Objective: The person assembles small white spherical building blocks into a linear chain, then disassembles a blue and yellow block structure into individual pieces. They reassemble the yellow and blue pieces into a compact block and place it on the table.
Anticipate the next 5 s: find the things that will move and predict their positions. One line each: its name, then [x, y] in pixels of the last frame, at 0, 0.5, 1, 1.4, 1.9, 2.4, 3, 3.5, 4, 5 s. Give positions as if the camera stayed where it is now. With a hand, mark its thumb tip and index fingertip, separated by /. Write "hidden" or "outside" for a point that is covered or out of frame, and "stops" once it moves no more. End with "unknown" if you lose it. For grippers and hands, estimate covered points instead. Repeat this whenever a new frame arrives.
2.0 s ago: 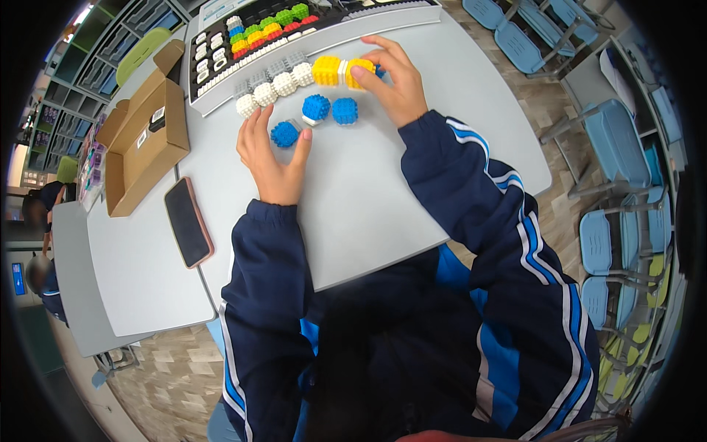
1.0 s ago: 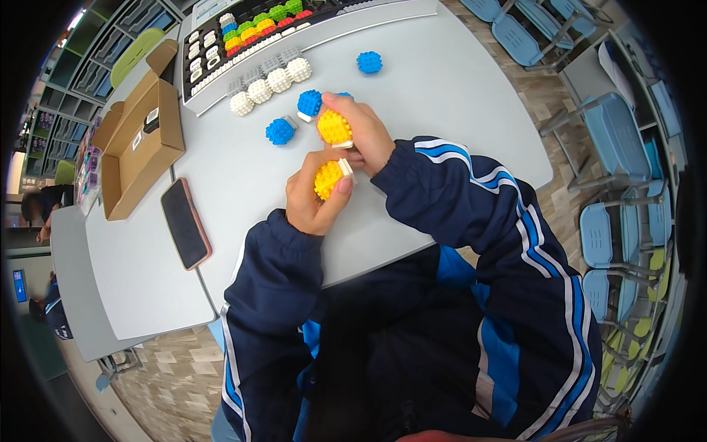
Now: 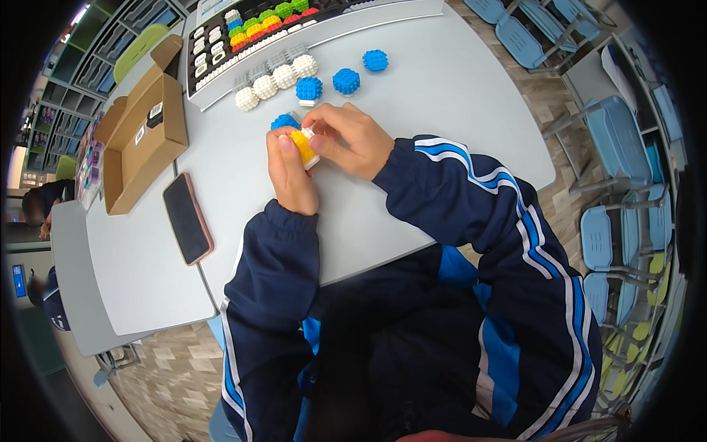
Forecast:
yellow studded ball block: [302, 147] [314, 150] [309, 153] [296, 156] [292, 123] [304, 124] [313, 128] [310, 131] [306, 148] [320, 151]
white square connector: [308, 133] [317, 117] [325, 101] [333, 89] [329, 100] [335, 100] stops
white square connector: [312, 162] [326, 162] [321, 166] [310, 169] [317, 144] [323, 122] [332, 128] [329, 130] [327, 146] [335, 148]
left hand: [277, 137]/[299, 134] [299, 139]/[304, 125] [291, 148]/[293, 134] [269, 153]/[272, 132] [296, 133]/[271, 116] [292, 137]/[291, 115] [322, 131]/[305, 110] [317, 133]/[299, 115] [317, 136]/[301, 135] [308, 141]/[312, 149]
right hand: [311, 142]/[308, 131] [318, 129]/[321, 137] [311, 129]/[311, 145] [337, 77]/[324, 96] [335, 110]/[321, 89] [321, 142]/[303, 103] [324, 140]/[333, 117] [324, 140]/[319, 120] [325, 155]/[318, 140] [332, 157]/[329, 148]

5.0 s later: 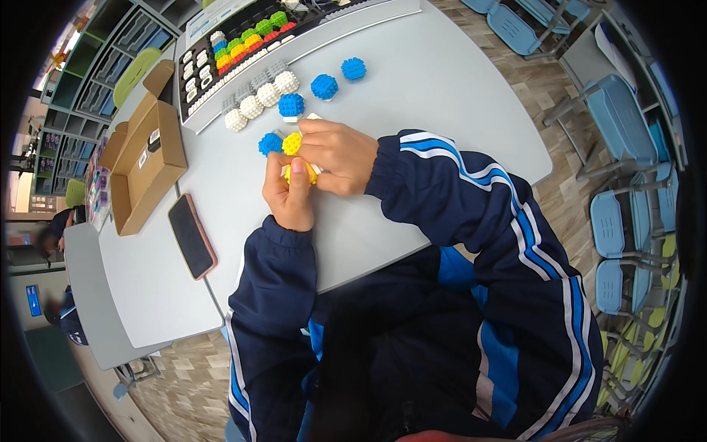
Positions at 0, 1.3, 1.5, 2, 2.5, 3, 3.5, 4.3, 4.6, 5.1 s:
yellow studded ball block: [300, 173] [271, 163] [276, 160] [268, 152] [279, 153] [283, 149] stops
yellow studded ball block: [294, 144] [294, 144] [294, 144] [294, 144] [298, 130] [294, 132] [293, 161] [282, 159] [287, 171] [283, 173]
white square connector: [317, 168] hidden hidden hidden hidden hidden [339, 109] stops
white square connector: [305, 136] [305, 136] [305, 136] [305, 136] [312, 127] [313, 126] [310, 152] [299, 150] hidden hidden
left hand: [294, 162]/[299, 169] [268, 147]/[276, 154] [291, 148]/[277, 146] [288, 145]/[268, 140] [303, 151]/[277, 138] [311, 160]/[278, 128] [323, 173]/[290, 142] [317, 167]/[280, 138] [318, 170]/[282, 153] [310, 165]/[281, 160]
right hand: [318, 176]/[314, 167] [328, 168]/[309, 174] [338, 118]/[318, 121] [320, 137]/[298, 119] [316, 140]/[306, 120] [318, 136]/[304, 117] [306, 168]/[298, 145] [295, 135]/[293, 160] [298, 145]/[299, 169] [294, 143]/[301, 181]

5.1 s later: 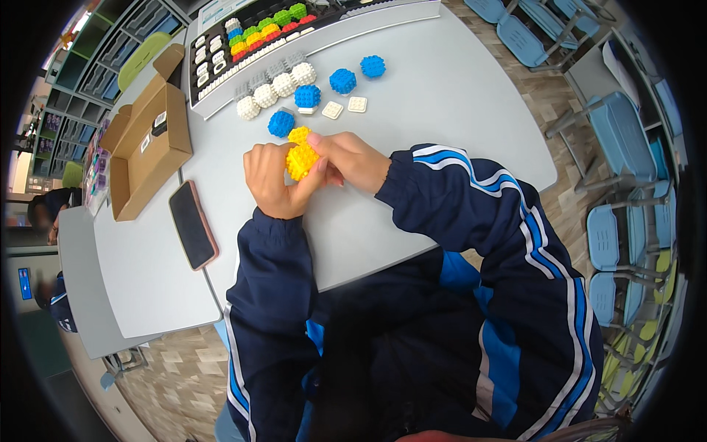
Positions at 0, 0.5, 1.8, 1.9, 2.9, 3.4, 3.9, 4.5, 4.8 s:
yellow studded ball block: [302, 162] [299, 178] [301, 187] [301, 187] [296, 179] [257, 168] [269, 148] [297, 132] [299, 131]
white square connector: hidden hidden hidden hidden hidden [319, 159] [329, 119] [318, 127] [318, 128]
left hand: [324, 158]/[295, 151] [316, 169]/[292, 158] [322, 180]/[292, 166] [321, 179]/[293, 166] [304, 168]/[294, 162] [238, 163]/[258, 153] [258, 143]/[266, 124] [311, 141]/[282, 117] [315, 142]/[287, 118]
right hand: [311, 134]/[313, 174] [309, 150]/[304, 188] [311, 158]/[315, 203] [312, 158]/[316, 203] [311, 155]/[314, 198] [323, 130]/[306, 179] [328, 105]/[318, 116] [313, 145]/[308, 118] [318, 144]/[307, 114]

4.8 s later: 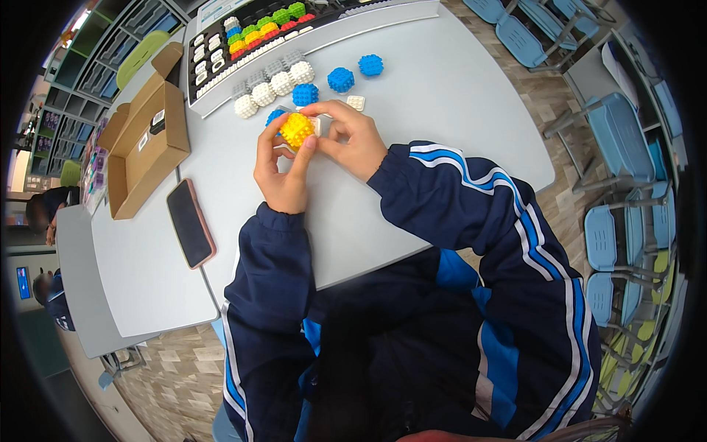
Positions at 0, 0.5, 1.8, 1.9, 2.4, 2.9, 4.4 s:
left hand: [312, 140]/[285, 116] [311, 145]/[297, 126] [310, 157]/[318, 146] [310, 158]/[316, 144] [314, 156]/[320, 141] [309, 153]/[304, 124] [309, 153]/[306, 126]
right hand: [316, 142]/[305, 112] [320, 148]/[304, 115] [306, 161]/[315, 132] stops

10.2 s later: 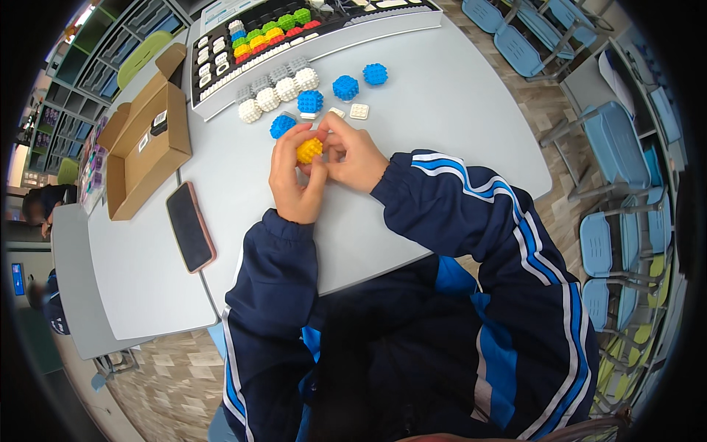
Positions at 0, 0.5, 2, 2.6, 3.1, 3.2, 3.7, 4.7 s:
yellow studded ball block: hidden hidden hidden hidden [303, 147] [303, 147] [303, 147] [309, 133]
yellow studded ball block: [309, 150] [309, 150] [298, 148] [293, 143] [273, 138] [268, 140] [268, 137] [280, 132]
white square connector: hidden hidden hidden [313, 153] [334, 114] [329, 119] [327, 127] hidden
left hand: [314, 162]/[314, 133] [314, 158]/[314, 133] [285, 148]/[274, 144] [295, 151]/[267, 135] [290, 137]/[251, 132] [285, 136]/[249, 132] [269, 135]/[259, 135] [289, 141]/[270, 124]
right hand: [317, 165]/[320, 140] [317, 165]/[321, 140] [306, 172]/[301, 134] [308, 165]/[306, 130] [331, 126]/[331, 107] [327, 132]/[327, 113] [329, 139]/[325, 121] [319, 144]/[316, 121]

